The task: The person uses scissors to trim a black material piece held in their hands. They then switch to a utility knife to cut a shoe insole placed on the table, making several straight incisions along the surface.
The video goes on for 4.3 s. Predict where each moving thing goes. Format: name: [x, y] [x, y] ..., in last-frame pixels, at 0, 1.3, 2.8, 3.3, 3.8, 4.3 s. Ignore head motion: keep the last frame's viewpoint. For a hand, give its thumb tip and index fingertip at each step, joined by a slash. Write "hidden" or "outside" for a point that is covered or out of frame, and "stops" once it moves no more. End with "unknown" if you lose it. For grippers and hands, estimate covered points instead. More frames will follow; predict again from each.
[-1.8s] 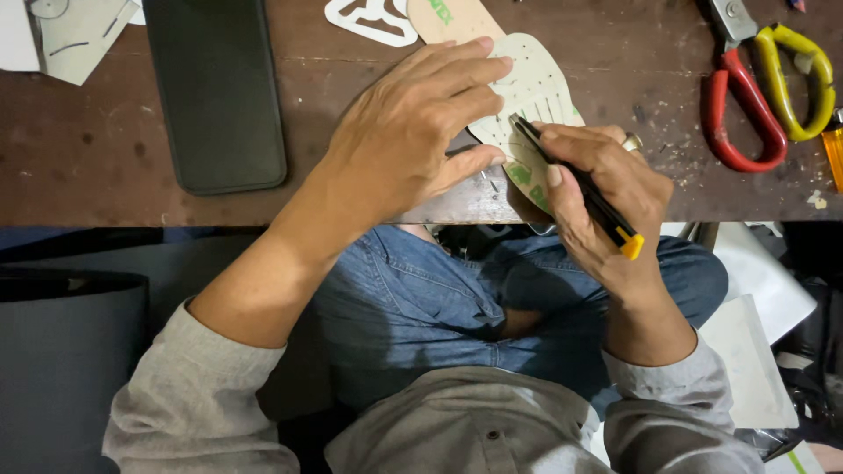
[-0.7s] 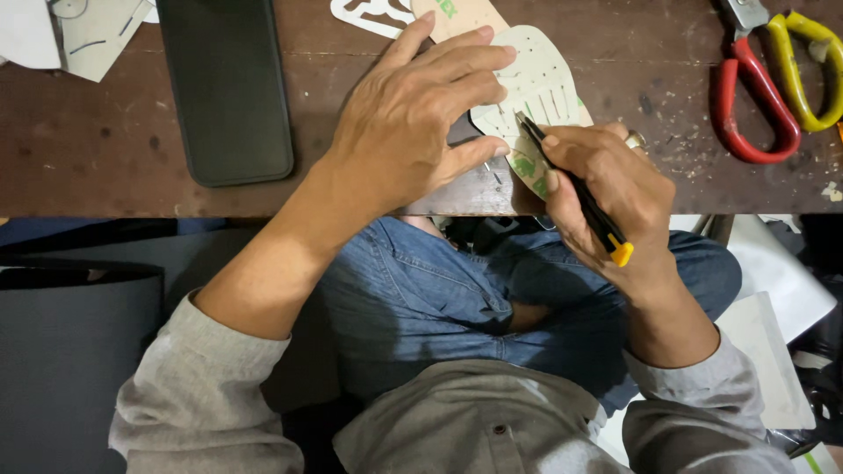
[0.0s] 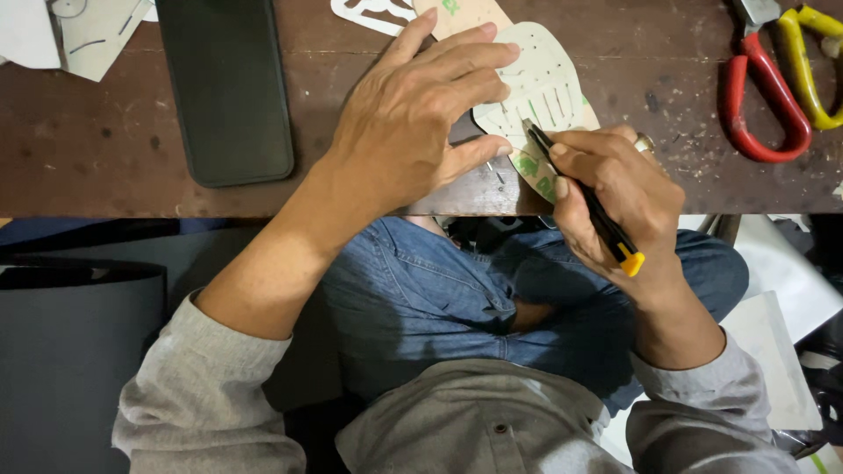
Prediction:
black and yellow utility knife: [584, 195] [586, 183] [584, 197] [588, 201] [595, 197] [614, 170]
left hand: [501, 148]/[500, 99] [501, 148]/[501, 98] [503, 148]/[501, 98] [504, 146]/[500, 99] [504, 148]/[501, 100] [498, 149]/[541, 85]
right hand: [565, 174]/[555, 165] [567, 162]/[559, 146] [564, 178]/[554, 167] [568, 176]/[563, 175] [572, 176]/[563, 163] [594, 150]/[587, 127]

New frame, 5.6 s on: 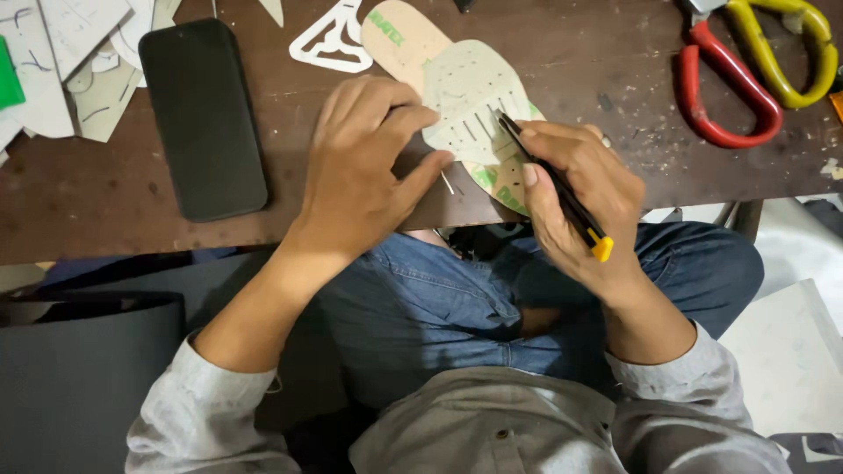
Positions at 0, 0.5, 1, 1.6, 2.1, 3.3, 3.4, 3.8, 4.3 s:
black and yellow utility knife: [553, 182] [506, 192] [500, 191] [497, 194] [504, 200] [503, 188] [505, 189] [512, 198] [522, 198]
left hand: [452, 146]/[430, 118] [451, 150]/[444, 121] [449, 148]/[435, 126] [451, 147]/[448, 116] [454, 146]/[449, 113] [453, 145]/[446, 119] stops
right hand: [531, 164]/[524, 145] [482, 175]/[478, 157] [478, 176]/[476, 155] [479, 179]/[475, 161] [484, 185]/[482, 170] [478, 174]/[479, 161] [479, 175]/[480, 162] [490, 180]/[486, 170] [499, 180]/[497, 165]

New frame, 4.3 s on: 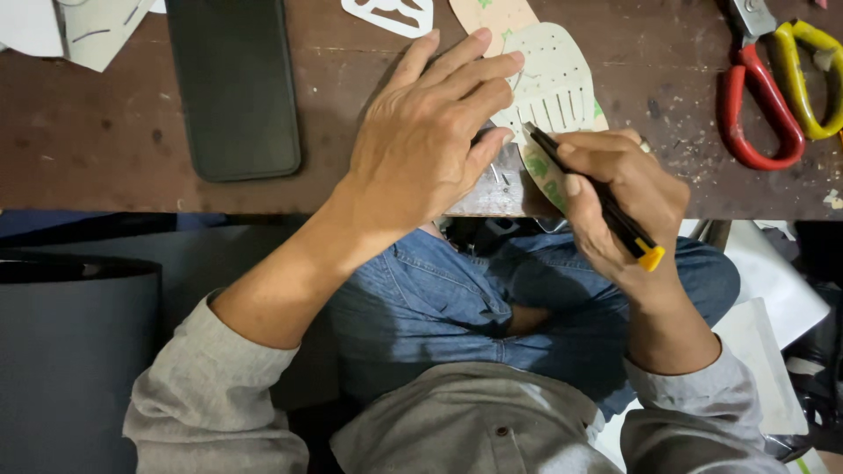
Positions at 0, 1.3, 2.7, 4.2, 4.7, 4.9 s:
black and yellow utility knife: [591, 195] [673, 165] [629, 150] [621, 170] [616, 182] [615, 185]
perforated paper pattern with slits: [540, 84] [554, 91] [515, 100] [509, 102] [513, 106] [514, 107]
beige insole with green print: [529, 88] [550, 101] [528, 99] stops
left hand: [506, 134]/[507, 104] [525, 141]/[567, 76] [488, 167]/[532, 94] stops
right hand: [573, 173]/[566, 158] [669, 131]/[654, 103] [603, 135]/[592, 109] [601, 151]/[591, 140] [600, 158]/[591, 142] [596, 161]/[589, 143]

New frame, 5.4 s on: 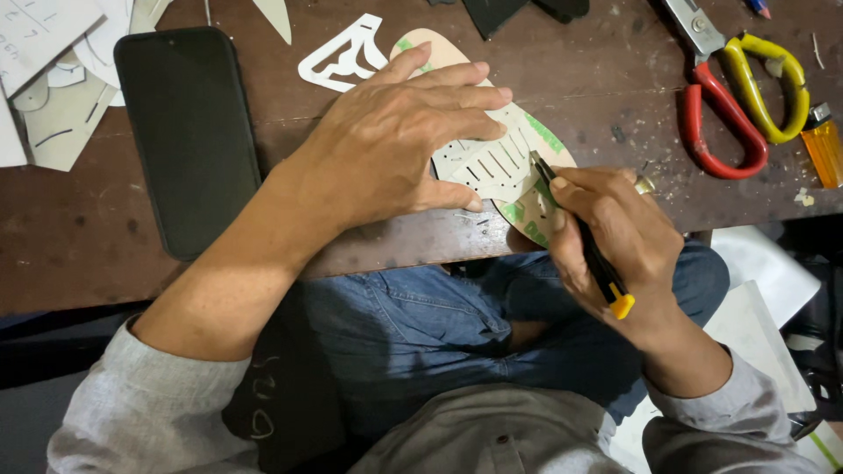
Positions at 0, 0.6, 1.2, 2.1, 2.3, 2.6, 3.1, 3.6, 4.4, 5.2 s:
black and yellow utility knife: [581, 233] [614, 203] [595, 197] [596, 196] [593, 197] [588, 200] [591, 206] [590, 213] [589, 228] [597, 234]
right hand: [560, 209]/[556, 195] [589, 183]/[577, 164] [572, 184]/[559, 163] [571, 183]/[558, 162] [569, 184]/[556, 165] [564, 187]/[556, 172] [568, 193]/[558, 177] [567, 196]/[559, 181] [565, 207]/[561, 191] [578, 210]/[569, 198]

